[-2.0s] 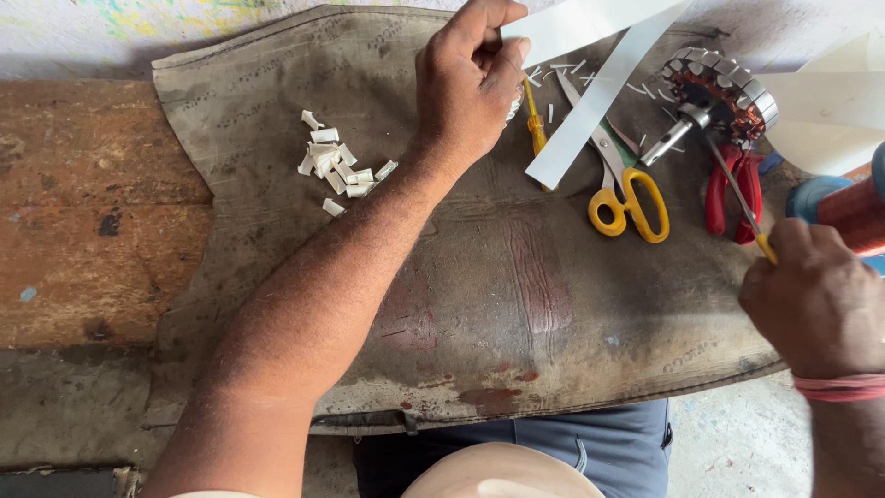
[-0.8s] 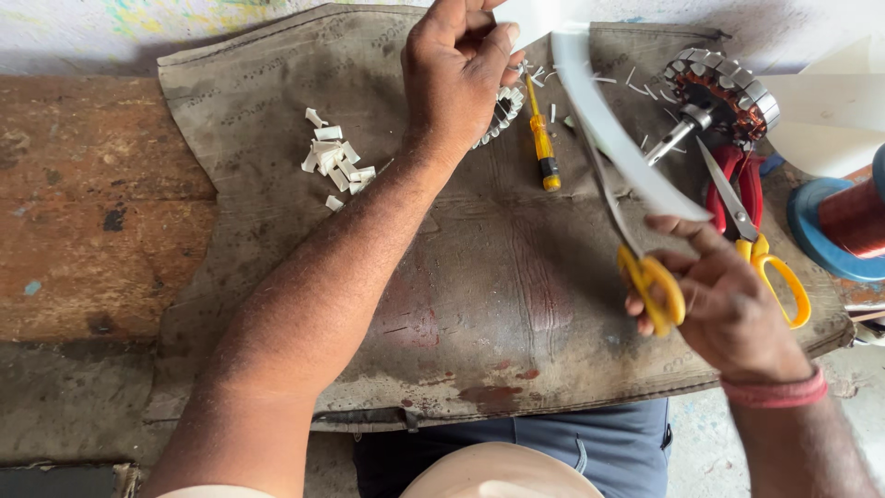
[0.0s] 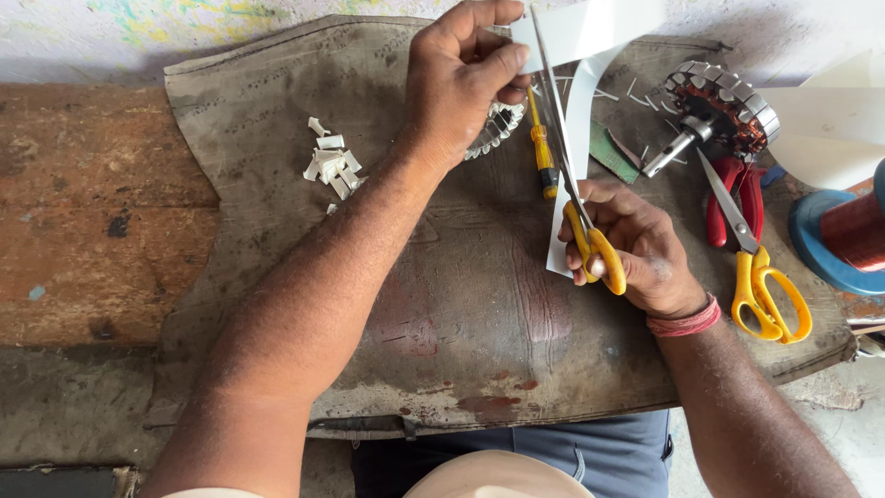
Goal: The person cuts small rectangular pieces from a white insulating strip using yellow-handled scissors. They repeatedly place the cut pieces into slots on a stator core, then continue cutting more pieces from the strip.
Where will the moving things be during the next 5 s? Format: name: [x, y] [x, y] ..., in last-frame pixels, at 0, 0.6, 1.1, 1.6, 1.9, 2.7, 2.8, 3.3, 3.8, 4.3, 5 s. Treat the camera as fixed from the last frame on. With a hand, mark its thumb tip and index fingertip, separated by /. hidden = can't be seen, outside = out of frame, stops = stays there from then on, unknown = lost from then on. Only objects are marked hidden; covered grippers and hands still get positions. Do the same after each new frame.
large yellow-handled scissors: [575, 196] [575, 189] [576, 187] [576, 188] [576, 189] [578, 189] [576, 190] [576, 193] [574, 196] [597, 193] [611, 196]
long white insulating strip: [615, 28] [638, 17] [638, 12] [640, 15] [642, 15] [642, 13] [642, 12] [639, 11] [653, 20] [675, 18] [535, 116]
left hand: [520, 48]/[521, 15] [535, 53]/[532, 23] [535, 54]/[532, 24] [536, 54]/[534, 27] [535, 53]/[534, 26] [536, 52]/[533, 26] [535, 55]/[532, 25] [539, 52]/[529, 52] [529, 57]/[519, 61] [530, 52]/[524, 55] [516, 19]/[511, 18]
right hand: [596, 262]/[576, 190] [599, 254]/[575, 184] [594, 259]/[574, 185] [591, 258]/[573, 188] [594, 260]/[575, 186] [601, 258]/[576, 185] [598, 258]/[576, 186] [602, 267]/[577, 189] [603, 263]/[578, 196] [620, 260]/[601, 191] [667, 250]/[605, 191]

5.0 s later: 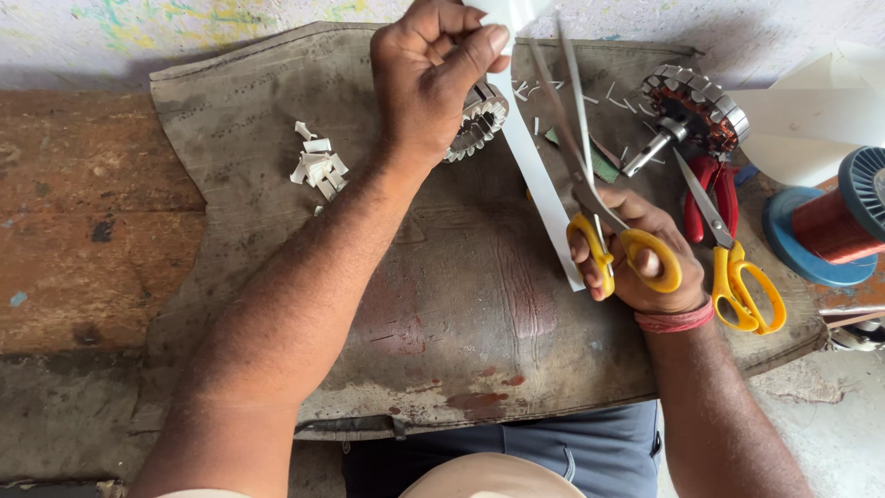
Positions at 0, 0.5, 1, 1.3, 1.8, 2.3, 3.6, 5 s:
large yellow-handled scissors: [592, 202] [810, 65] [685, 161] [637, 185] [659, 189] [585, 227] [562, 210] [563, 215]
long white insulating strip: [517, 125] [705, 34] [690, 131] [648, 85] [580, 76] [586, 43] [592, 50] [598, 49]
left hand: [496, 30]/[491, 29] [511, 90]/[501, 93] [511, 179]/[514, 165] [535, 96]/[520, 93] outside [504, 48]/[505, 24] [527, 66]/[525, 40] [527, 60]/[519, 50]
right hand: [647, 254]/[588, 197] [833, 120]/[796, 108] [673, 195]/[691, 142] [670, 230]/[633, 175] [690, 234]/[656, 181] [619, 294]/[586, 212] [587, 281]/[567, 197] [589, 288]/[566, 203]

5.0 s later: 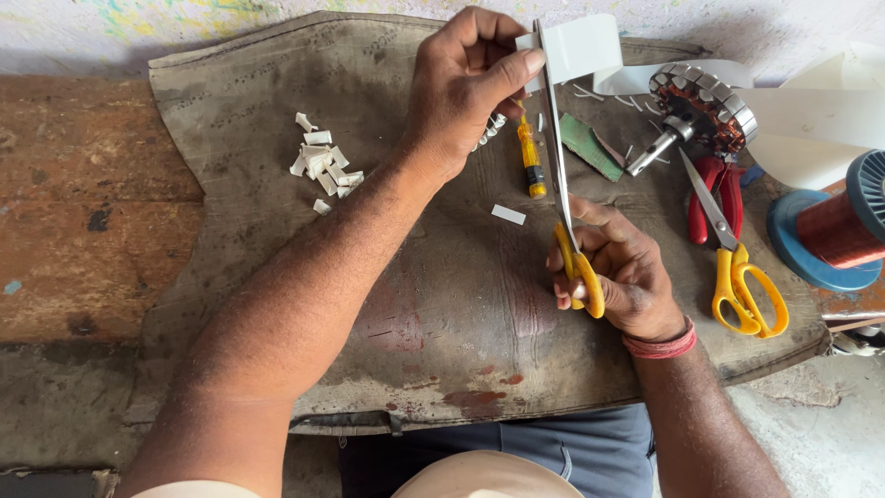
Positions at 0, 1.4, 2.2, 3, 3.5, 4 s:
large yellow-handled scissors: [566, 214] [619, 197] [573, 213] stops
long white insulating strip: [604, 47] [589, 138] [618, 14] [609, 56] stops
left hand: [531, 57]/[524, 46] [498, 170]/[522, 175] [492, 18]/[488, 12] [537, 63]/[534, 46] stops
right hand: [590, 289]/[568, 203] [630, 263]/[623, 190] [621, 278]/[568, 200] [582, 290]/[571, 201] [583, 290]/[572, 201] [602, 290]/[575, 202]

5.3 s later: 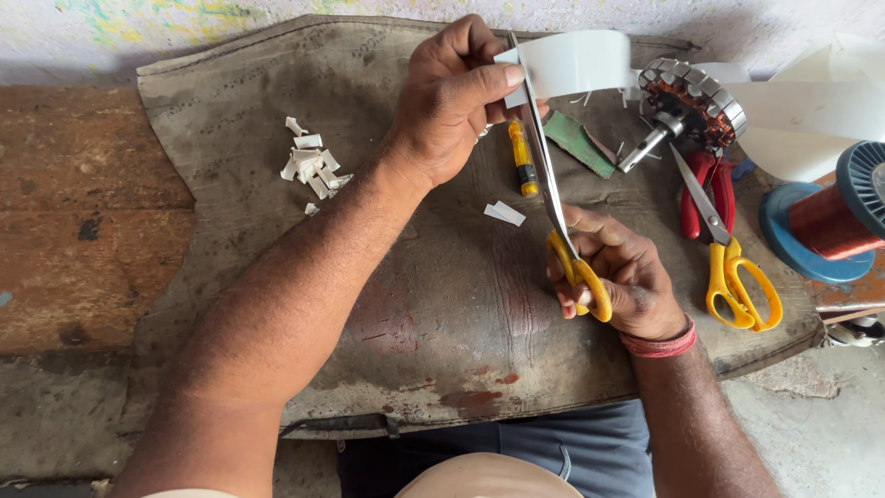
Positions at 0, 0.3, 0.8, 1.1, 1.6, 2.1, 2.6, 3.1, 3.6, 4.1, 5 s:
large yellow-handled scissors: [557, 220] [612, 196] [573, 214] [555, 220] [560, 214] [561, 213] [561, 212] [559, 211] [558, 212] stops
long white insulating strip: [608, 59] [572, 141] [578, 73] [583, 26] [604, 48] [611, 50] [604, 50] [601, 50] [613, 48] [596, 51] [602, 52]
small white rectangular piece: [509, 79] [507, 140] [504, 207] stops
left hand: [514, 74]/[489, 73] [534, 124]/[522, 122] [487, 60]/[494, 48] [466, 26]/[467, 13] [514, 58]/[512, 37] [518, 63]/[515, 42] [520, 62]/[519, 41] [519, 62]/[517, 41] [520, 63]/[517, 42] [520, 63]/[517, 44] [511, 71]/[499, 73]
right hand: [580, 294]/[560, 214] [629, 268]/[612, 189] [611, 282]/[581, 202] [610, 281]/[558, 206] [584, 291]/[560, 202] [577, 289]/[561, 202] [576, 285]/[560, 199] [575, 286]/[558, 200] [575, 288]/[559, 201] [583, 283]/[562, 201] [577, 297]/[556, 212]

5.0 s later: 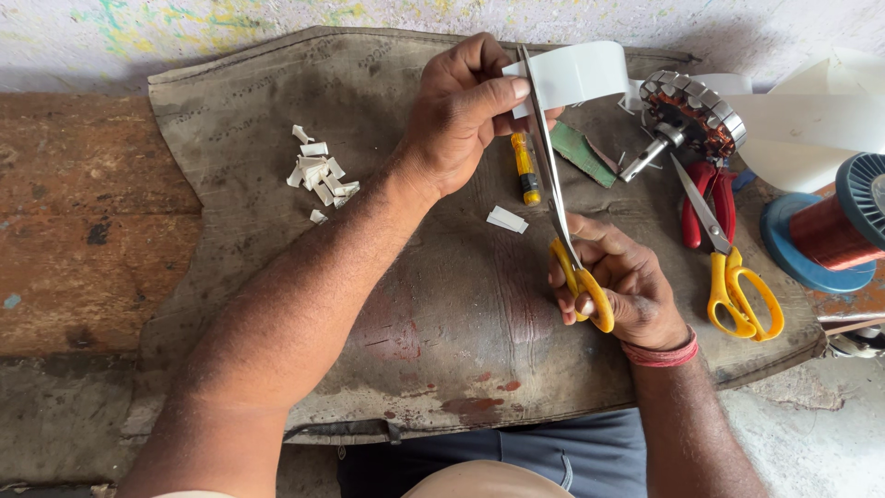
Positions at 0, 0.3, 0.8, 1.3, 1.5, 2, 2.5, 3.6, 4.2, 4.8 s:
large yellow-handled scissors: [561, 230] [561, 231] [607, 207] [572, 231] stops
long white insulating strip: [608, 69] [616, 76] [579, 192] [586, 62] [604, 34] [614, 79] [606, 88] [620, 85] [615, 81] [609, 85]
small white rectangular piece: [516, 87] [516, 89] [527, 180] [502, 191] stops
left hand: [519, 86]/[507, 87] [521, 89]/[503, 90] [518, 164]/[529, 173] [485, 50]/[479, 18] [487, 45]/[486, 17] [527, 81]/[522, 65] [542, 89]/[535, 77] [536, 95]/[533, 77] [536, 94]/[533, 73] [536, 95]/[530, 95]
right hand: [580, 307]/[561, 223] [584, 304]/[562, 225] [626, 278]/[610, 201] [630, 298]/[570, 220] [624, 291]/[565, 218] [598, 294]/[567, 211] [586, 291]/[566, 211] [588, 292]/[566, 211] [581, 289]/[566, 212] [584, 296]/[568, 214]

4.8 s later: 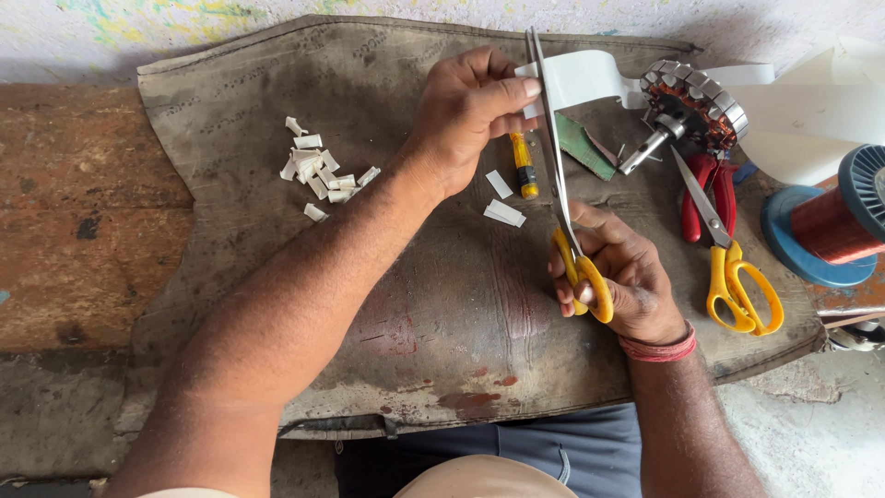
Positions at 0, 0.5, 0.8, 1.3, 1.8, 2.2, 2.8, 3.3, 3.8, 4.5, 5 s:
large yellow-handled scissors: [564, 220] [564, 221] [563, 222] [591, 201] [556, 222] [562, 213] [560, 214] [560, 203] [558, 208] [561, 201] [564, 202]
long white insulating strip: [606, 75] [611, 79] [619, 80] [566, 166] [593, 21] [608, 48] [597, 60] [609, 57] [602, 60] [597, 56] [594, 64]
small white rectangular piece: hidden [523, 94] [520, 92] [485, 195] stops
left hand: [531, 85]/[525, 86] [524, 88]/[509, 92] [520, 87]/[505, 91] [504, 139]/[523, 142] [474, 31]/[469, 16] [503, 58]/[502, 40] [514, 69]/[512, 53] [517, 58]/[515, 58] [521, 55]/[516, 61] [516, 47]/[514, 57] [517, 56]/[514, 68]
right hand: [581, 290]/[564, 207] [585, 292]/[561, 211] [590, 292]/[564, 215] [615, 272]/[596, 195] [616, 284]/[558, 213] [604, 273]/[560, 201] [582, 279]/[558, 201] [585, 258]/[560, 189] [587, 261]/[559, 187] [587, 259]/[557, 188] [593, 259]/[564, 190]

